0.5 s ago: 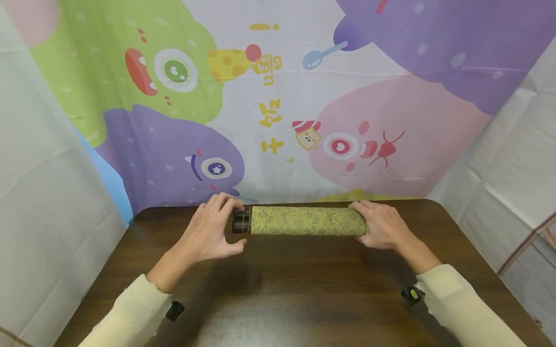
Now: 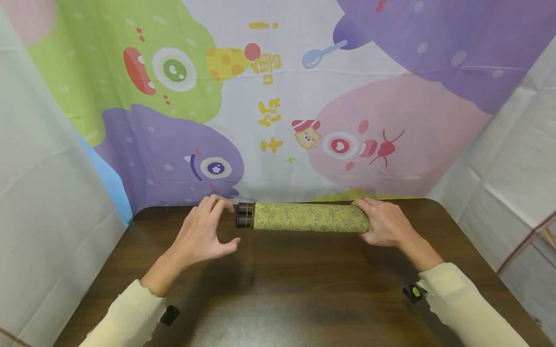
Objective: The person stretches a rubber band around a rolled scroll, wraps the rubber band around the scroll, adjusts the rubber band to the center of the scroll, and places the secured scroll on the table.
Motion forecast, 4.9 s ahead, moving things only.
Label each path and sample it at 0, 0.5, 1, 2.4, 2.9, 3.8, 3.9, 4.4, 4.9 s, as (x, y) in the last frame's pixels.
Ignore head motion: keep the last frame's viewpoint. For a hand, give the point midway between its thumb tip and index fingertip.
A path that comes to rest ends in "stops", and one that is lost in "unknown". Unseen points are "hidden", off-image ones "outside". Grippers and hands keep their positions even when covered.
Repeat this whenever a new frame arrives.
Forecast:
rolled green-gold scroll with dark wooden ends: (310, 217) (309, 216) (307, 220) (300, 226) (301, 221) (299, 218) (299, 219) (300, 222) (298, 225)

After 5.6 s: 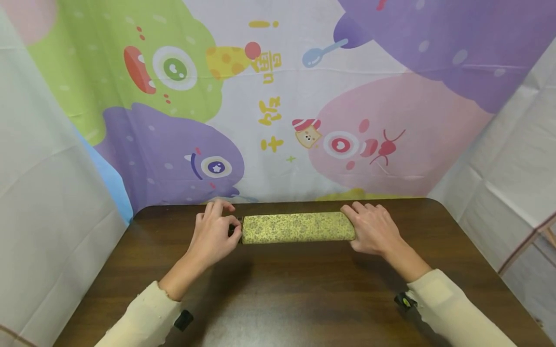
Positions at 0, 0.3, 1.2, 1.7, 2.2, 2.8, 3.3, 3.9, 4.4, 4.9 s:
rolled green-gold scroll with dark wooden ends: (297, 227) (297, 227) (298, 224) (301, 217) (303, 213) (303, 213) (299, 213) (301, 212) (302, 214) (302, 217)
thin yellow rubber band: (241, 227) (241, 226) (243, 217) (245, 213) (246, 206) (245, 205) (241, 203) (243, 201) (244, 205) (243, 210)
left hand: (238, 225) (238, 224) (248, 229) (249, 232) (248, 228) (250, 229) (259, 233) (264, 240) (259, 240) (245, 231)

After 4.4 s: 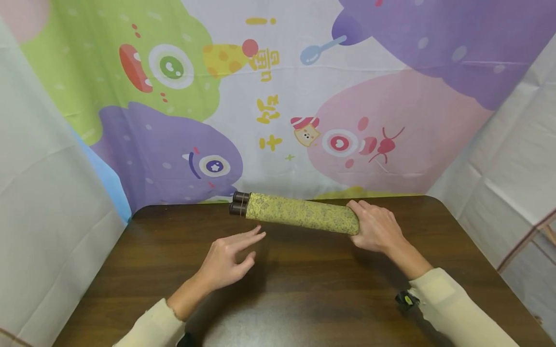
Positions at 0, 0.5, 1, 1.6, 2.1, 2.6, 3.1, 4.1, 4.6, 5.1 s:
rolled green-gold scroll with dark wooden ends: (301, 213) (301, 216) (301, 220) (299, 226) (300, 229) (300, 232) (300, 234) (299, 238) (298, 241) (295, 242)
thin yellow rubber band: (242, 204) (242, 209) (240, 214) (239, 223) (239, 230) (239, 236) (238, 241) (236, 246) (234, 251) (232, 255)
left hand: (257, 240) (243, 230) (235, 217) (236, 210) (242, 215) (243, 223) (243, 223) (232, 223) (231, 224) (239, 225)

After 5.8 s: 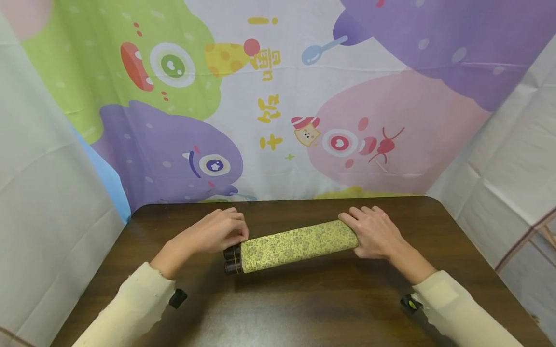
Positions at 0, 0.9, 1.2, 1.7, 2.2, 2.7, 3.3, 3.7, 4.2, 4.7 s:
rolled green-gold scroll with dark wooden ends: (298, 244) (299, 235) (300, 231) (299, 228) (301, 229) (299, 227) (299, 222) (299, 219) stops
thin yellow rubber band: (235, 257) (235, 244) (236, 237) (235, 230) (237, 232) (235, 227) (239, 205) (243, 195) (249, 184) (245, 187)
left hand: (245, 236) (237, 222) (234, 221) (235, 218) (234, 208) (233, 206) (230, 200) (236, 205) (240, 206) (237, 197)
right hand: (342, 226) (343, 223) (344, 221) (343, 221) (344, 220) (341, 224) (333, 235) (330, 237) (329, 244) (329, 246)

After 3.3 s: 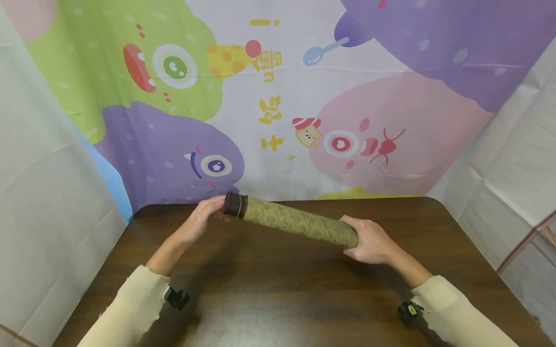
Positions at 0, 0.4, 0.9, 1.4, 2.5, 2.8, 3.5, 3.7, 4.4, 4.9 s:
thin yellow rubber band: (241, 205) (244, 195) (251, 184) (246, 188) (244, 193) (244, 193) (245, 190) (245, 190) (247, 185) (247, 193)
left hand: (231, 200) (237, 205) (241, 206) (238, 198) (236, 200) (236, 201) (241, 205) (244, 205) (245, 205) (238, 200)
right hand: (334, 235) (331, 238) (330, 244) (330, 247) (328, 247) (328, 243) (325, 244) (324, 244) (327, 242) (329, 240)

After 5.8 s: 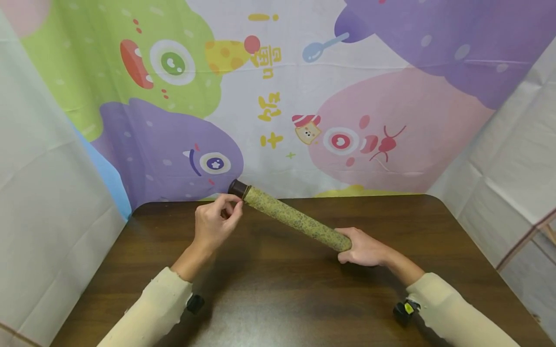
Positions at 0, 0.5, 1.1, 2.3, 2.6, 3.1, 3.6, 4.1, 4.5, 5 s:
rolled green-gold scroll with dark wooden ends: (298, 220) (297, 221) (293, 221) (292, 220) (295, 219) (299, 219) (304, 224) (306, 227) (310, 229) (310, 232)
thin yellow rubber band: (245, 194) (243, 198) (243, 198) (243, 201) (247, 203) (251, 205) (256, 216) (258, 223) (261, 230) (262, 235)
left hand: (238, 201) (238, 204) (242, 205) (245, 209) (245, 211) (239, 210) (235, 208) (235, 209) (236, 211) (244, 221)
right hand: (330, 239) (328, 240) (326, 242) (327, 237) (331, 235) (336, 232) (341, 231) (346, 229) (351, 225) (351, 225)

